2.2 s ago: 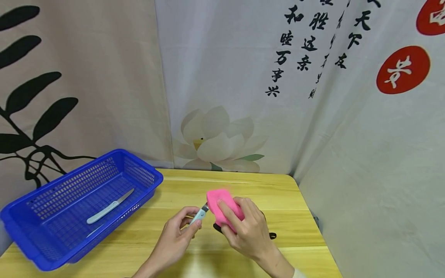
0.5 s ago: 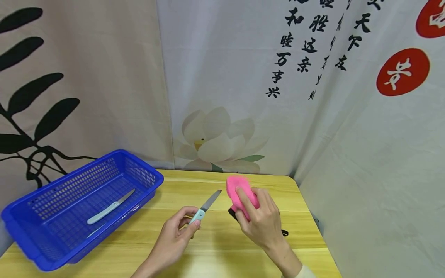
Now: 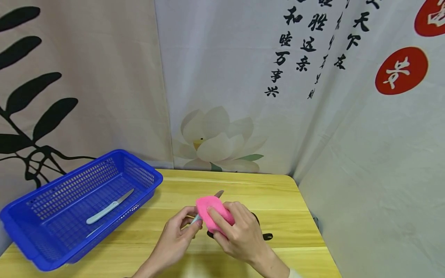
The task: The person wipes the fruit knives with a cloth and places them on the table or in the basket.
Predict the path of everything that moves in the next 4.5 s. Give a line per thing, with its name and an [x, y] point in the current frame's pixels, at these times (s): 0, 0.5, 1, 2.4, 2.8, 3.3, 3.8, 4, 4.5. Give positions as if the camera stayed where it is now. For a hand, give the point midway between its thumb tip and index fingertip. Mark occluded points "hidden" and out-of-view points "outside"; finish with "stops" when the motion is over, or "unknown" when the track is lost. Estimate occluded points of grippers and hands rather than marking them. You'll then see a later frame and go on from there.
pink cloth: [213, 212] [215, 209] [228, 199] [212, 215] [218, 207] [228, 198] [241, 190] [234, 196] [211, 216]
right hand: [207, 217] [209, 213] [221, 202] [205, 221] [212, 211] [221, 200] [233, 194] [227, 200] [203, 222]

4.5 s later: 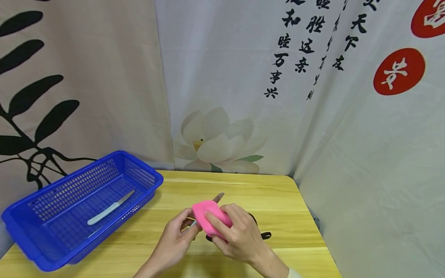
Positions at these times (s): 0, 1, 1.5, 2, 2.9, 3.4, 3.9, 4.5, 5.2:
fruit knife with pale blue handle: [195, 222] [203, 215] [201, 213] [196, 218] [200, 216] [194, 221] [161, 212] [110, 190] [93, 179]
pink cloth: [211, 216] [230, 196] [240, 191] [213, 215] [223, 202] [234, 195] [237, 198] [241, 200] [245, 204]
left hand: [201, 218] [198, 220] [197, 218] [198, 217] [195, 220] [190, 225] [157, 214] [107, 193] [85, 179]
right hand: [203, 222] [224, 199] [232, 195] [207, 221] [216, 206] [226, 199] [231, 202] [235, 203] [239, 207]

